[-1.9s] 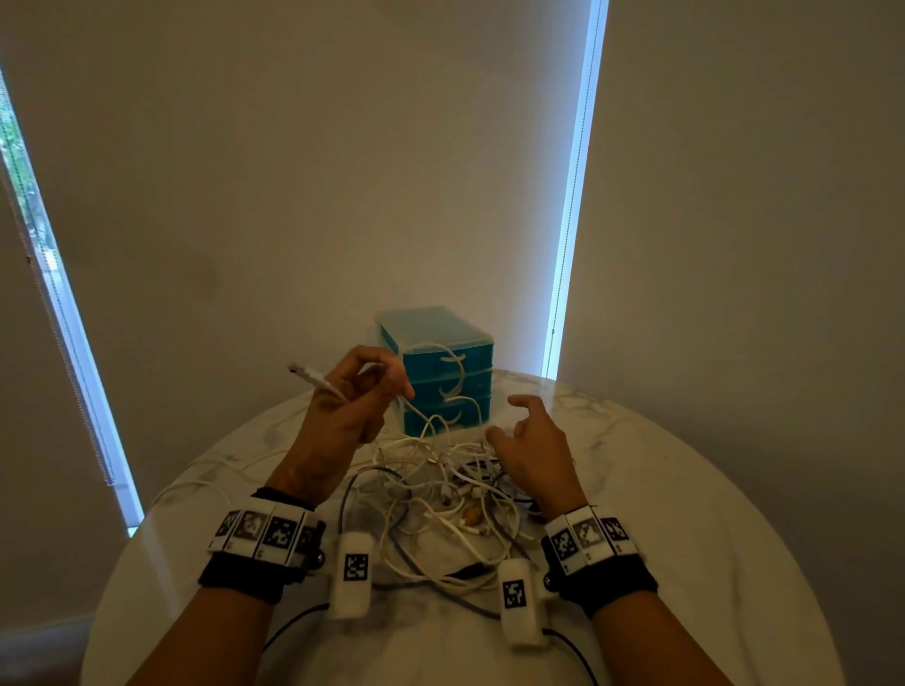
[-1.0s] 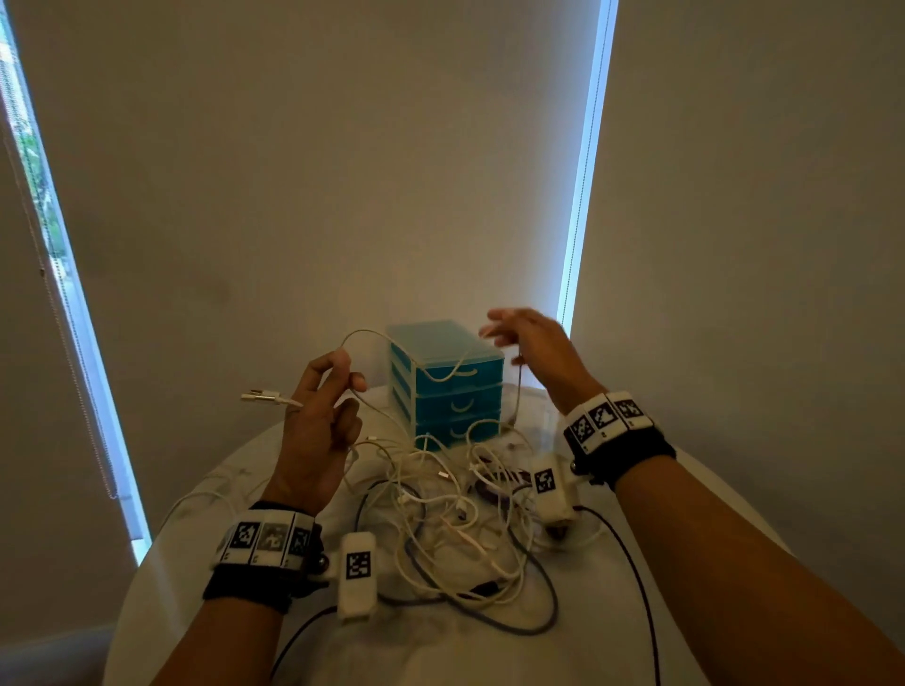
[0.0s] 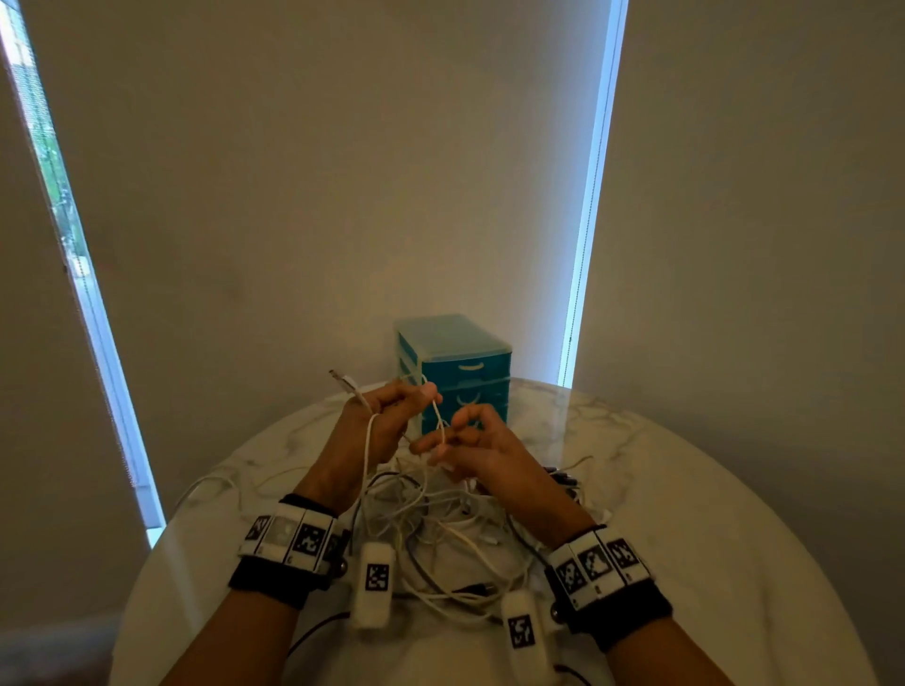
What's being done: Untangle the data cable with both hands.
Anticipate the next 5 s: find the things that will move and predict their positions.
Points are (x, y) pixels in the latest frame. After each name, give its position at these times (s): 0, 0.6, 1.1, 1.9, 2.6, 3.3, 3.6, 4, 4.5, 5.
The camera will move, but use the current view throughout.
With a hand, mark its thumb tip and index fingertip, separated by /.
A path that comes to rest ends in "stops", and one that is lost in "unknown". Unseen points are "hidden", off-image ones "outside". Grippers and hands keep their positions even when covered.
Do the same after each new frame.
bunch of white data cables: (371, 424) (398, 448) (351, 413) (392, 396) (366, 405) (416, 375) (422, 381) (363, 378) (283, 424) (218, 418)
left hand: (426, 384)/(438, 398) (469, 439)/(473, 444) (392, 388)/(386, 371) (404, 382)/(418, 388) (399, 367)/(409, 349) (435, 354)/(435, 360) (461, 368)/(447, 386) (239, 340)/(193, 341) (286, 373)/(287, 391) (205, 422)/(200, 399)
right hand: (438, 445)/(450, 429) (544, 377)/(524, 382) (417, 428)/(438, 439) (439, 333)/(463, 342) (424, 410)/(426, 422) (482, 344)/(477, 331) (482, 316)/(472, 312) (497, 289)/(440, 343) (458, 349)/(437, 390) (446, 350)/(421, 402)

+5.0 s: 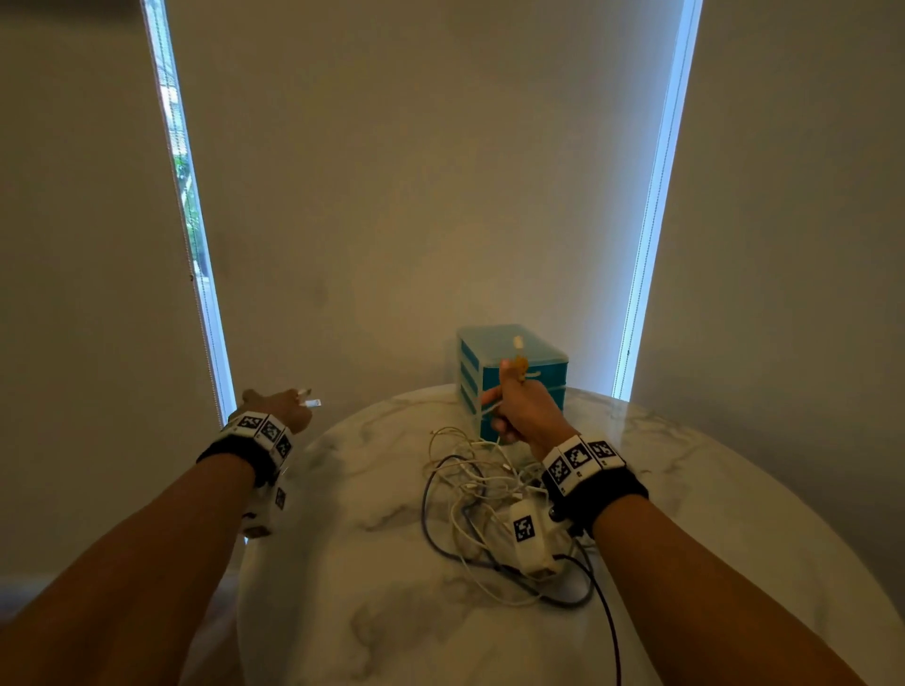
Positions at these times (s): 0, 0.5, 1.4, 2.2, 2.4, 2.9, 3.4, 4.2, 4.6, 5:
bunch of white data cables: (314, 406) (412, 341) (442, 362) (490, 394) (507, 445) (517, 469) (516, 417) (531, 443) (487, 408) (533, 436)
tangled pile of white and dark cables: (489, 515) (489, 515) (489, 515) (528, 519) (541, 524) (559, 488) (564, 484) (552, 494) (552, 482) (559, 494)
left hand: (301, 409)/(295, 390) (409, 336)/(412, 362) (451, 354)/(460, 380) (525, 406)/(505, 423) (531, 467)/(495, 476) (511, 510)/(495, 487) (528, 394)/(528, 427) (558, 458)/(543, 472) (516, 391)/(526, 416) (553, 438)/(552, 464)
right hand: (507, 357)/(483, 403) (470, 382)/(453, 394) (449, 374)/(436, 410) (533, 489)/(530, 478) (549, 492)/(552, 482) (581, 416)/(576, 429) (555, 420)/(553, 410) (560, 429)/(542, 435) (547, 436)/(534, 435) (568, 425)/(535, 448)

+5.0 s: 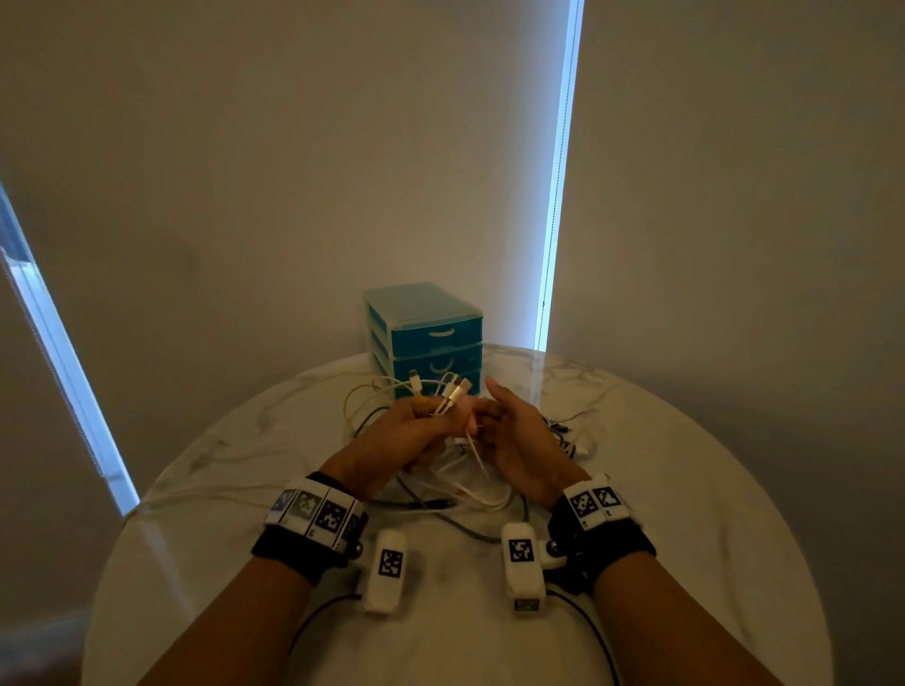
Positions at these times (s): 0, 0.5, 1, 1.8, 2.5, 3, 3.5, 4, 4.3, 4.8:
bunch of white data cables: (445, 400) (427, 396) (407, 393) (382, 369) (404, 399) (425, 403) (391, 373) (382, 379) (369, 373) (429, 400)
tangled pile of white and dark cables: (464, 470) (465, 464) (453, 466) (453, 474) (455, 458) (461, 462) (451, 467) (451, 466) (455, 454) (453, 470)
left hand: (467, 400)/(468, 428) (445, 381)/(456, 417) (446, 382)/(437, 417) (415, 364)/(420, 350) (434, 389)/(438, 407) (462, 419)/(459, 397) (420, 366)/(421, 364) (409, 366)/(415, 363) (398, 358)/(397, 349) (459, 418)/(465, 393)
right hand: (484, 383)/(451, 412) (489, 389)/(474, 390) (473, 379)/(458, 387) (445, 392)/(405, 407) (502, 376)/(496, 367) (512, 367)/(498, 361) (441, 403)/(436, 390) (445, 387)/(449, 394) (534, 365)/(517, 371) (486, 367)/(458, 382)

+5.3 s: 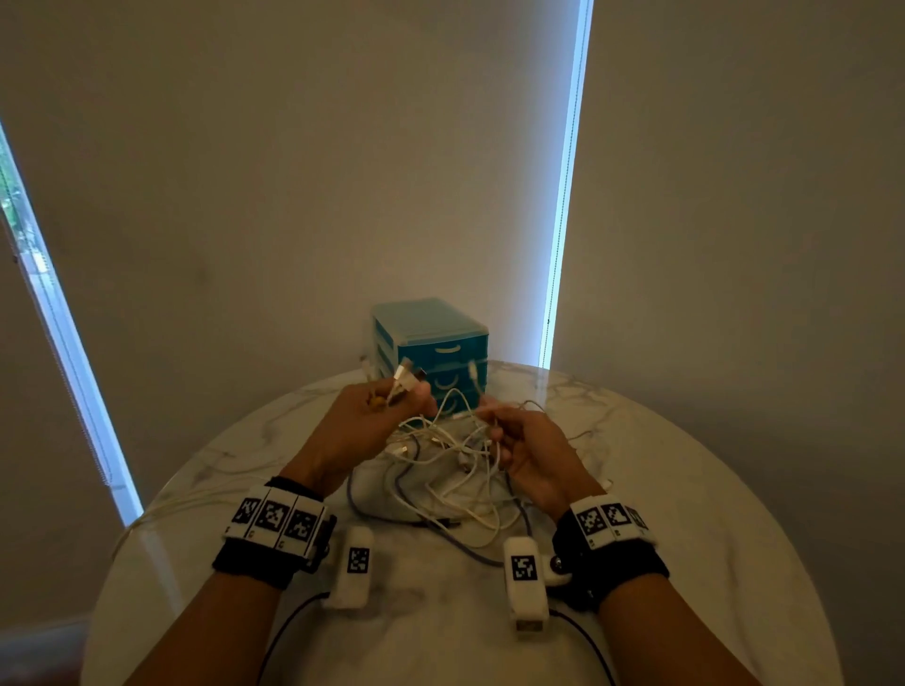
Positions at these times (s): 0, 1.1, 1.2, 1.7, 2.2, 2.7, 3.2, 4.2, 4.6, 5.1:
bunch of white data cables: (397, 389) (345, 365) (336, 363) (291, 360) (273, 361) (269, 361) (355, 377) (393, 400) (391, 382) (399, 353)
tangled pile of white and dark cables: (452, 474) (439, 475) (403, 463) stops
left hand: (423, 382)/(431, 399) (361, 354)/(380, 367) (348, 352)/(368, 369) (294, 332)/(318, 359) (231, 338)/(275, 353) (235, 332)/(280, 351) (355, 345)/(384, 374) (393, 431)/(382, 438) (271, 432)/(240, 443) (284, 438)/(276, 373)
right hand: (492, 412)/(478, 407) (494, 376)/(474, 371) (508, 372)/(493, 371) (519, 299)/(504, 295) (524, 236)/(519, 234) (389, 344)/(382, 355) (351, 449)/(349, 435) (420, 378)/(406, 381) (471, 350)/(448, 356) (421, 338)/(400, 343)

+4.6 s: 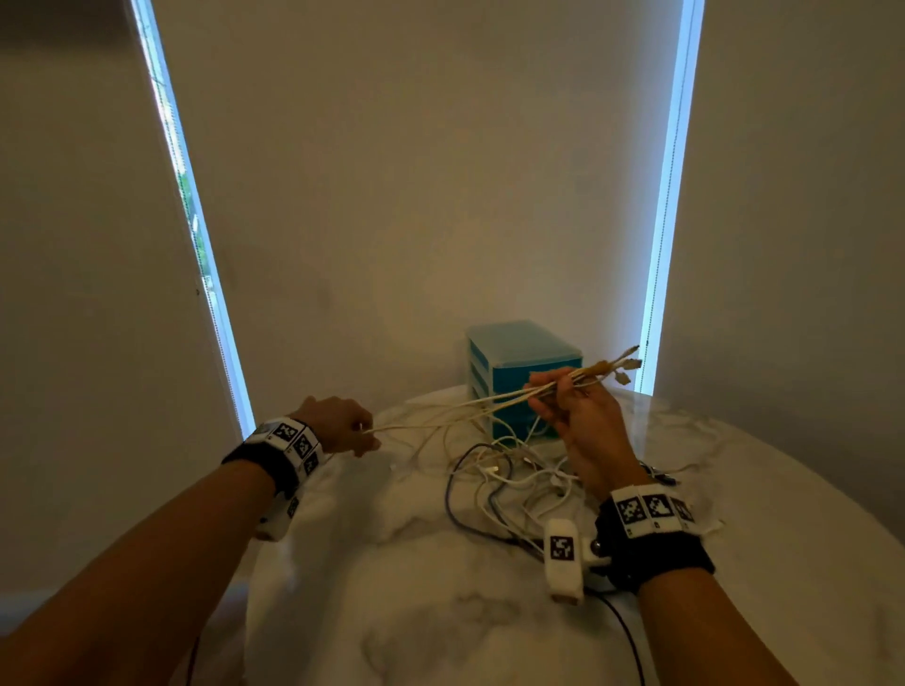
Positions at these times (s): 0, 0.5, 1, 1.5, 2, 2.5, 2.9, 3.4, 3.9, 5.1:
bunch of white data cables: (488, 403) (496, 376) (490, 358) (482, 331) (506, 353) (480, 364) (480, 368) (479, 373) (470, 364) (416, 441)
left hand: (382, 442)/(357, 449) (395, 448)/(387, 390) (368, 401)/(367, 411) (428, 466)/(408, 466) (217, 330)/(185, 322) (356, 336)/(377, 337) (374, 498)/(356, 476) (257, 400)/(251, 383) (452, 318)/(494, 374) (454, 401)/(451, 419)
right hand: (566, 375)/(543, 381) (517, 363)/(497, 367) (541, 336)/(521, 338) (527, 312)/(510, 311) (553, 333)/(536, 335) (508, 348)/(494, 350) (525, 345)/(510, 347) (507, 358)/(491, 360) (475, 360)/(457, 359) (406, 440)/(400, 439)

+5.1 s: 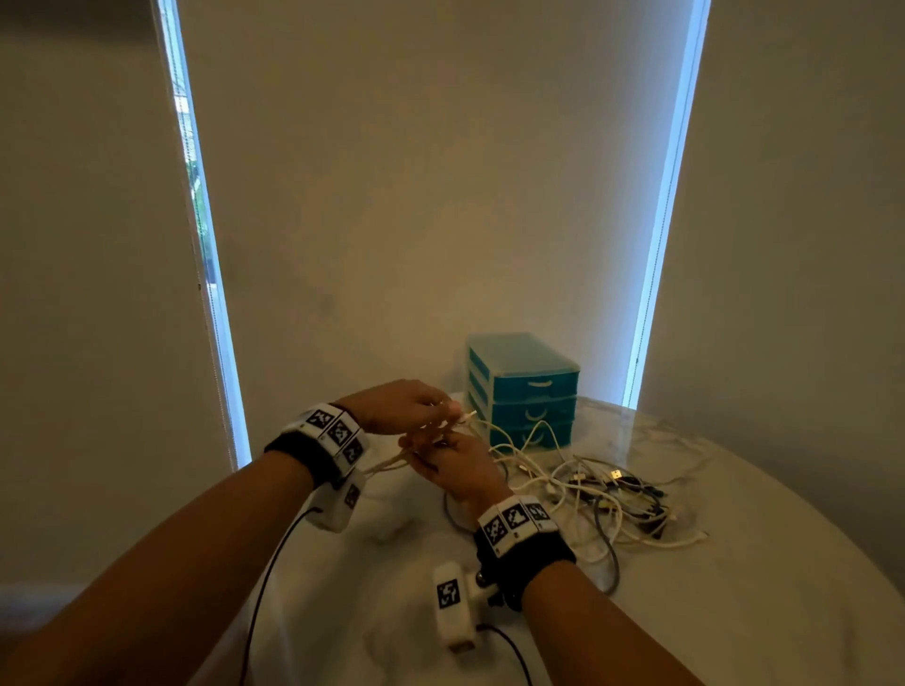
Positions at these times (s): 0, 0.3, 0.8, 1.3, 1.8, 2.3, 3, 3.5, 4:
bunch of white data cables: (421, 444) (432, 451) (455, 458) (460, 462) (470, 459) (504, 442) (503, 433) (502, 442) (496, 405)
left hand: (461, 407)/(455, 424) (469, 409)/(481, 418) (494, 428)/(489, 430) (504, 433)/(512, 425) (514, 427)/(513, 433) (503, 398)/(498, 468) (483, 445)/(486, 447) (498, 431)/(490, 450) (477, 376)/(496, 420)
right hand: (411, 442)/(406, 441) (430, 448)/(424, 445) (474, 438)/(453, 449) (476, 444)/(459, 450) (487, 445)/(467, 445) (494, 433)/(482, 458) (500, 427)/(525, 426) (514, 423)/(505, 430) (567, 436)/(572, 443)

